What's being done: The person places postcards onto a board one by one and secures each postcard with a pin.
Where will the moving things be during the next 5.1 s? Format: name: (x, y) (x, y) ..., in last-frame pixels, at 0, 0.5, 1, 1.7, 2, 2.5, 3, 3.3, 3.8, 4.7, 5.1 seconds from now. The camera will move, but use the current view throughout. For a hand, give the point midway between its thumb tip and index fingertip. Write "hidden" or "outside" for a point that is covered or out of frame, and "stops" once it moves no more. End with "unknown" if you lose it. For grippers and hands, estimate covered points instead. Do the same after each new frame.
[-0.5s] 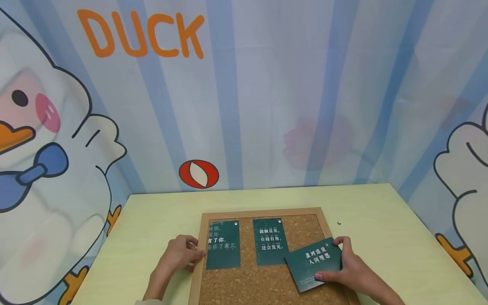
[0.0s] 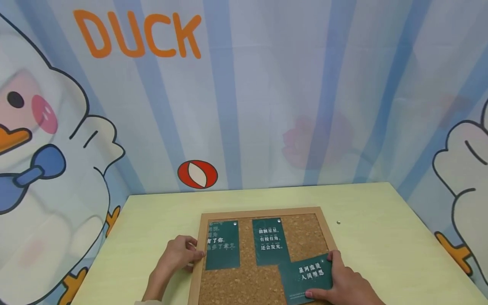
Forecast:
left hand: (203, 242) (203, 242) (203, 243) (231, 237) (270, 269) (283, 295) stops
right hand: (310, 264) (304, 272) (302, 273) (302, 273) (303, 272) (303, 273) (304, 267) (309, 247) (326, 221) (329, 226) (329, 227)

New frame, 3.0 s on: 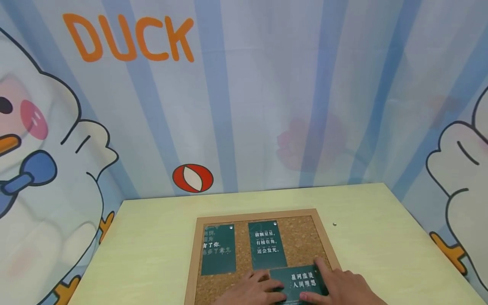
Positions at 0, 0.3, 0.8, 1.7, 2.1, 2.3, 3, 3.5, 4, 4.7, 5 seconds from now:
right hand: (301, 270) (306, 250) (322, 223) (325, 227) (326, 229) (327, 232) (324, 241) (314, 247) (308, 253) (309, 257) (312, 256)

